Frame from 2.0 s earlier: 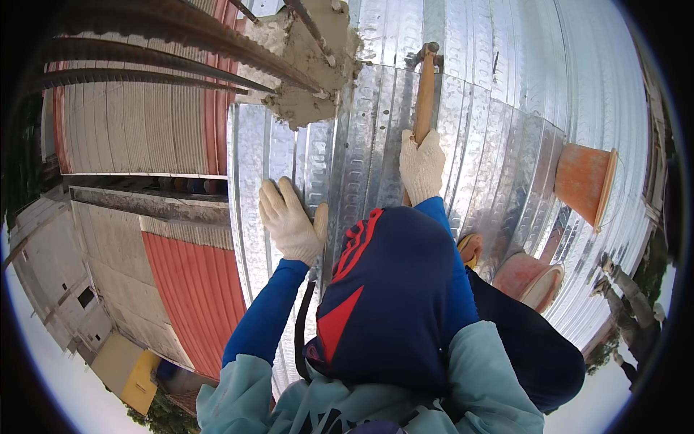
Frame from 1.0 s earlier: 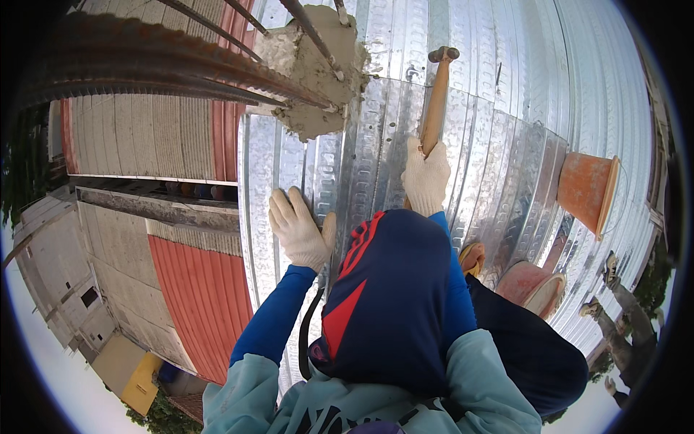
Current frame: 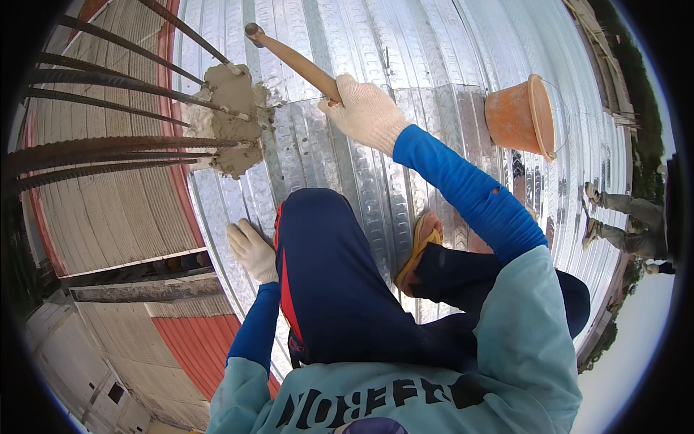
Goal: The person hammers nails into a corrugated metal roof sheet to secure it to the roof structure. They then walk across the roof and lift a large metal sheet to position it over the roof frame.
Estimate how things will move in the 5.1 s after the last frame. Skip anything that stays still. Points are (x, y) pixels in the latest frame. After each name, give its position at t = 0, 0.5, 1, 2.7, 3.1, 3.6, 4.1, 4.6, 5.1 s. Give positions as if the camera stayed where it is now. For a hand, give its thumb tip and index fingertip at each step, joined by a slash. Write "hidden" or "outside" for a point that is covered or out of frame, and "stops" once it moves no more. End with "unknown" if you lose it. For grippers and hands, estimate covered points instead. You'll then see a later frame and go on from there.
wooden-handled ball-peen hammer: (309, 72) (488, 124) (473, 140) (469, 161) (469, 157) (474, 149) (472, 148) (471, 144) (469, 126)
single metal nail: (387, 56) (387, 56) (387, 56) (392, 63) (394, 39) hidden hidden hidden hidden
left hand: (269, 228)/(239, 221) (263, 228)/(237, 222) (264, 237)/(235, 217) (385, 55)/(390, 54) (388, 46)/(388, 42) (324, 105)/(323, 99) (321, 104)/(317, 101) (324, 110)/(320, 107) (310, 140)/(306, 133)
right hand: (327, 103)/(349, 97) (500, 150)/(507, 147) (487, 164)/(489, 161) (479, 172)/(488, 169) (479, 170)/(488, 168) (480, 166)/(488, 163) (479, 165)/(489, 163) (481, 163)/(489, 162) (473, 150)/(478, 146)

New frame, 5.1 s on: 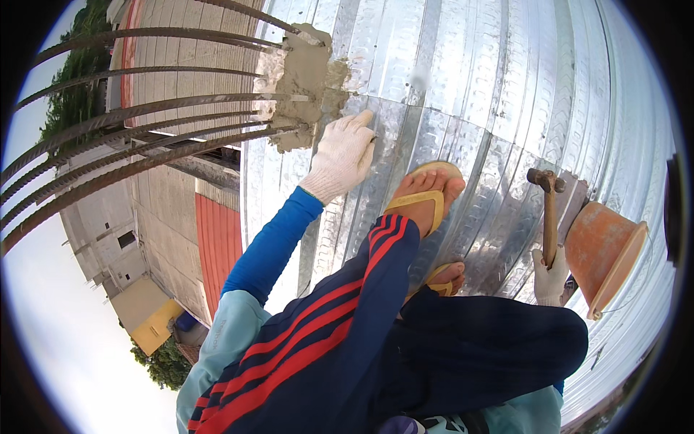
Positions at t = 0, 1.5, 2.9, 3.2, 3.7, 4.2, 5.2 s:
wooden-handled ball-peen hammer: (550, 220) (407, 137) (367, 130) (372, 136) (384, 140) (368, 134) (367, 135)
left hand: (367, 149)/(366, 139) (313, 213)/(311, 206) (312, 218)/(311, 210) stops
right hand: (535, 249)/(544, 246) (390, 151)/(398, 160) (354, 152)/(365, 157) (365, 169)/(386, 165) (368, 180)/(380, 180) (351, 165)/(359, 171) (361, 171)/(379, 169)

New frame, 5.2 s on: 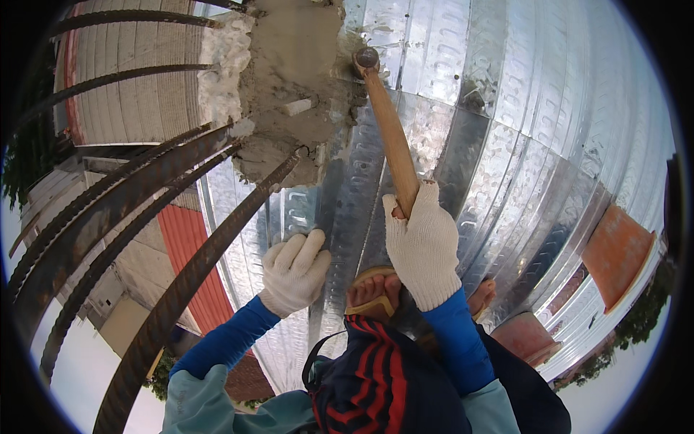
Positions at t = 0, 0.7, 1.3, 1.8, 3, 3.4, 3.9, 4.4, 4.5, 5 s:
wooden-handled ball-peen hammer: (395, 146) (422, 124) (432, 113) (422, 114) (490, 155) (491, 148) (590, 126) (641, 279) (636, 298) (589, 328)
left hand: (321, 268)/(322, 255) (322, 266)/(321, 257) (323, 266)/(322, 257) (321, 265)/(321, 256) (323, 262)/(323, 254) (322, 262)/(324, 254) (325, 254)/(326, 248) (358, 256)/(356, 245) (373, 260)/(370, 247) (316, 255)/(316, 235)
right hand: (393, 202)/(416, 197) (431, 176)/(451, 162) (435, 163)/(454, 156) (428, 163)/(446, 155) (438, 189)/(452, 197) (445, 186)/(457, 192) (558, 161)/(567, 164) (627, 309)/(636, 305) (615, 320)/(620, 320) (572, 334)/(568, 338)

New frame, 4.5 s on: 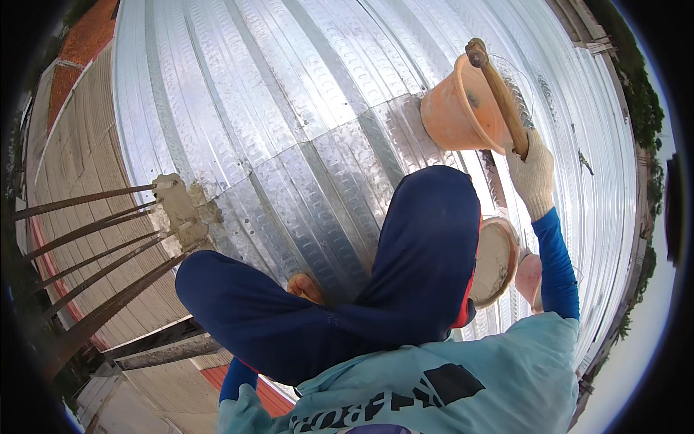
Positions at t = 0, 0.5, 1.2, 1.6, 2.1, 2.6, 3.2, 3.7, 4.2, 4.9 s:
wooden-handled ball-peen hammer: (506, 106) (540, 179) (547, 119) (570, 121) (514, 115) (533, 118) (606, 113) (590, 126) (594, 122) (591, 95)
orange bucket of nails: (466, 106) (466, 106) (466, 106) (478, 103) (481, 98) (485, 104) (560, 98) (556, 106) (556, 108) (555, 81)
single metal nail: hidden hidden (383, 209) (335, 129) (296, 205) (259, 269) (381, 166) (390, 102) (357, 77) (458, 180)
left hand: (281, 275)/(274, 269) (240, 284)/(239, 276) (371, 209)/(376, 205) (329, 131)/(331, 129) (284, 211)/(288, 210) (252, 281)/(259, 281) (378, 169)/(369, 167) (399, 104)/(382, 105) (353, 72)/(344, 78) (552, 317)/(522, 334)
right hand: (511, 145)/(518, 138) (527, 201)/(530, 207) (531, 126)/(533, 131) (553, 127)/(550, 130) (507, 125)/(506, 142) (534, 137)/(533, 145) (600, 116)/(602, 125) (583, 129)/(585, 139) (588, 126)/(590, 138) (593, 103)/(594, 112)

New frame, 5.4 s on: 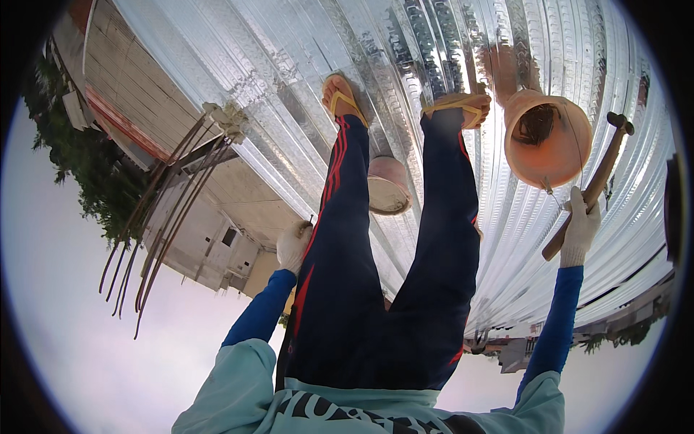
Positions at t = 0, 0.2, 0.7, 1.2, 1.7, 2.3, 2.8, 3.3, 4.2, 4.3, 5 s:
wooden-handled ball-peen hammer: (595, 184) (606, 181) (608, 175) (578, 143) (563, 140) (488, 154) (489, 156) (488, 162) (451, 158) (451, 160) (495, 125)
orange bucket of nails: (547, 138) (550, 125) (540, 97) (520, 90) (517, 89) (514, 90) (514, 90) (514, 90) (514, 90) (514, 90) (507, 94)
single metal nail: (310, 219) (295, 202) (294, 200) (279, 189) (298, 193) (391, 83) hidden hidden hidden hidden hidden
left hand: (309, 227)/(308, 223) (295, 209)/(294, 204) (294, 204)/(294, 200) (280, 195)/(280, 189) (297, 197)/(298, 192) (382, 86)/(385, 78) (386, 76)/(389, 64) (375, 66)/(375, 58) (388, 132)/(392, 129) (388, 134)/(393, 131) (455, 118)/(456, 116)
right hand: (577, 188)/(576, 196) (588, 181)/(589, 188) (592, 168)/(593, 176) (553, 146)/(563, 160) (538, 149)/(553, 158) (445, 194)/(468, 190) (453, 182)/(472, 184) (447, 200)/(477, 192) (433, 182)/(438, 179) (434, 182)/(439, 179) (479, 149)/(484, 150)

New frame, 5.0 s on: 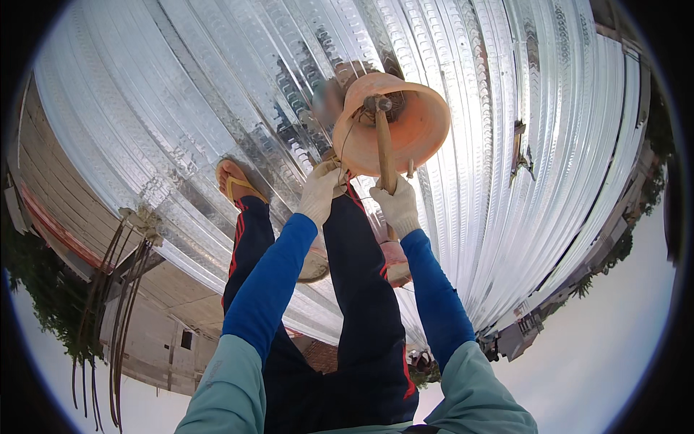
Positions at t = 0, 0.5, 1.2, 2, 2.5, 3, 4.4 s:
wooden-handled ball-peen hammer: (386, 161) (403, 151) (501, 288) (492, 315) (515, 276) (528, 292) (559, 298)
orange bucket of nails: (391, 125) (408, 127) (502, 263) (491, 307) (514, 258) (530, 283) (586, 251)
single metal nail: hidden hidden hidden hidden (622, 46) (583, 2) hidden
left hand: (343, 169)/(345, 166) (346, 166)/(349, 163) (241, 286)/(241, 272) unknown
right hand: (376, 190)/(382, 189) (399, 196)/(404, 182) (492, 291)/(484, 294) (488, 321)/(466, 325) (522, 273)/(495, 272) (537, 293)/(506, 297) (574, 287)/(548, 295)

